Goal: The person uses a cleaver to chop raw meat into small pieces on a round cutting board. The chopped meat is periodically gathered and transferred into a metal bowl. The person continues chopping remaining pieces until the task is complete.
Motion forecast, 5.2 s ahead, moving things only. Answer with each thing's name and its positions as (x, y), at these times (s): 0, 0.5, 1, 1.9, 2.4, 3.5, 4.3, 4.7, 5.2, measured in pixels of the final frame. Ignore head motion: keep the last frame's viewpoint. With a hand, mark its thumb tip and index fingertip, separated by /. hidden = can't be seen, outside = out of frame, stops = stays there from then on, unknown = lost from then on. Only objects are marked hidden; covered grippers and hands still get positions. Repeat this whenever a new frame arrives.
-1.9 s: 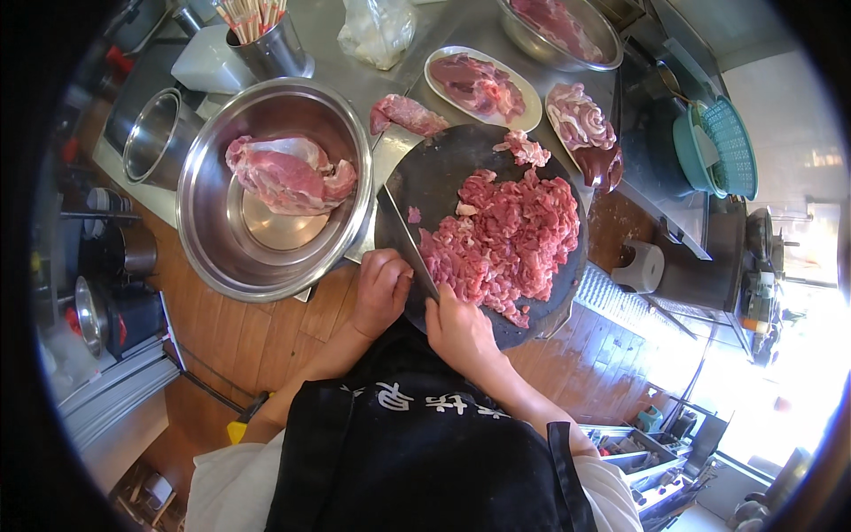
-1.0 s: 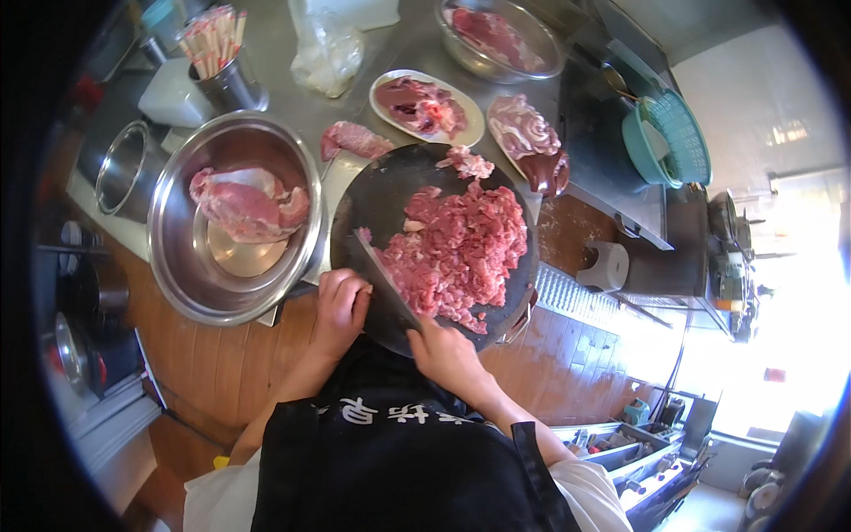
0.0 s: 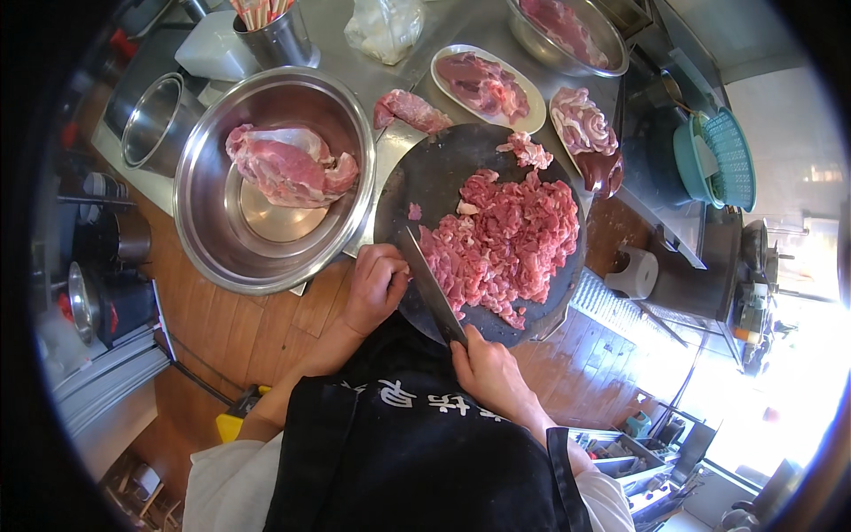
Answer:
steel cleaver: (431, 285) (413, 221) (408, 248) (427, 278) (426, 280) (414, 232) (521, 238) (563, 241) (551, 239)
left hand: (403, 270)/(402, 267) (405, 270)/(403, 267) (404, 269)/(403, 268) (402, 268)/(403, 267) (403, 268)/(400, 268) (402, 282)/(406, 278) (466, 257)/(450, 211) (484, 295)/(481, 241) (491, 305)/(479, 260)
right hand: (455, 346)/(466, 340) (429, 281)/(439, 281) (430, 309)/(444, 305) (450, 334)/(456, 328) (445, 332)/(452, 327) (436, 288)/(450, 291) (570, 300)/(572, 293) (558, 293)/(560, 284) (547, 293)/(547, 297)

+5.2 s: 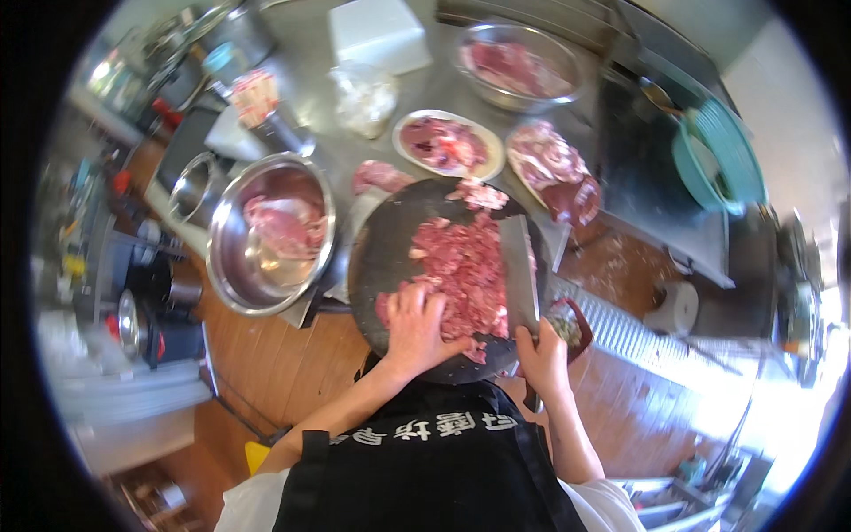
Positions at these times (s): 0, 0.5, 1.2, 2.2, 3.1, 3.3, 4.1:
steel cleaver: (519, 277) (516, 342) (468, 370) (402, 316) (512, 297) (546, 320) (489, 290)
pile of chopped raw meat: (460, 277) (463, 269) (427, 314) (374, 263) (459, 269) (481, 271) (462, 226)
left hand: (464, 344)/(443, 301) (421, 305)/(424, 288) (419, 324)/(420, 283) (362, 261)/(346, 235) (334, 250)/(337, 241) (458, 275)/(450, 227) (467, 236)/(460, 198)
right hand: (518, 330)/(523, 335) (487, 391)/(494, 391) (435, 412)/(442, 412) (387, 374)/(397, 361) (491, 360)/(492, 355) (522, 369)/(522, 371) (471, 347)/(476, 344)

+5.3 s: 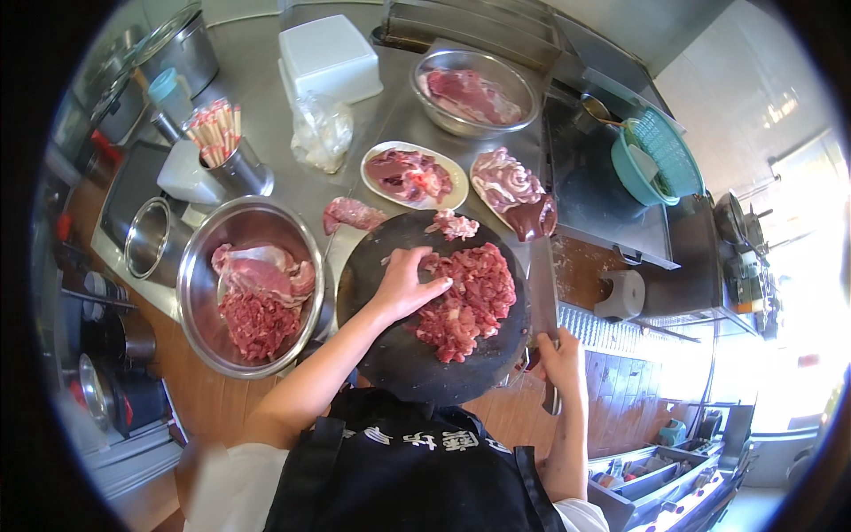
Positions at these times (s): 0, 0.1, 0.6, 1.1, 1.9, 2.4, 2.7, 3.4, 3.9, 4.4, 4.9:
steel cleaver: (543, 293) (530, 295) (484, 289) (372, 286) (516, 279) (509, 323) (486, 322) (478, 298) (322, 286) (360, 306) (368, 306)
pile of chopped raw meat: (467, 299) (466, 301) (451, 285) (319, 277) (461, 306) (461, 313) (463, 308) (447, 279) (259, 317) (270, 324) (261, 322)
left hand: (444, 286)/(427, 251) (469, 281)/(450, 244) (464, 273)/(461, 245) (339, 282)/(321, 248) (428, 290)/(427, 268) (452, 319)/(453, 286) (464, 330)/(470, 283) (446, 300)/(444, 258) (269, 329)/(262, 309) (278, 306)/(272, 290) (243, 278)/(245, 280)
right hand: (540, 336)/(540, 339) (530, 341)/(534, 345) (485, 339)/(487, 339) (402, 355)/(401, 341) (524, 319)/(532, 322) (512, 371)/(514, 370) (481, 369)/(481, 371) (476, 361)/(473, 356) (353, 340)/(364, 335) (385, 362)/(395, 358) (388, 363)/(395, 363)

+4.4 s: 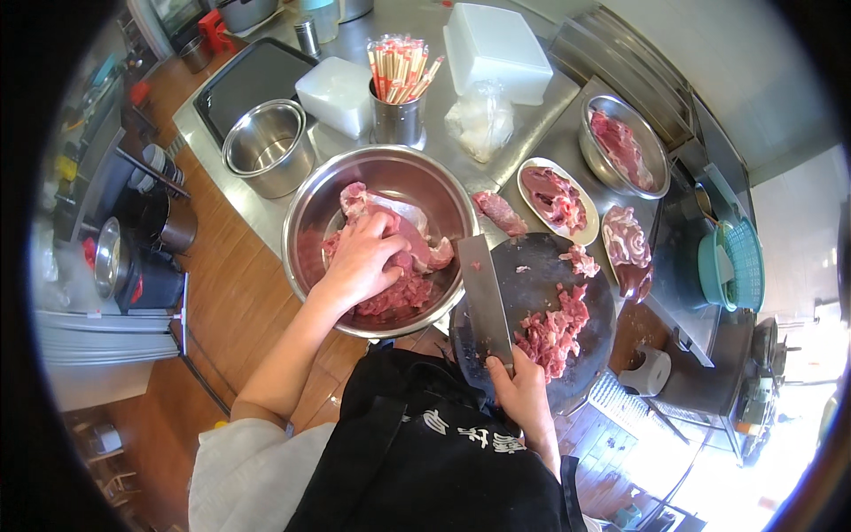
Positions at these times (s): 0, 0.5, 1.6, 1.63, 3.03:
steel cleaver: (484, 301) (492, 304) (547, 355) (554, 361) (434, 250)
pile of chopped raw meat: (388, 285) (378, 278) (525, 352) (523, 354) (368, 263)
left hand: (396, 268)/(398, 250) (377, 227)/(377, 230) (531, 299)/(536, 292) (535, 307)/(540, 300) (366, 251)/(358, 230)
right hand: (490, 361)/(495, 360) (491, 363)/(494, 364) (558, 401)/(560, 399) (556, 406)/(557, 405) (449, 328)/(455, 324)

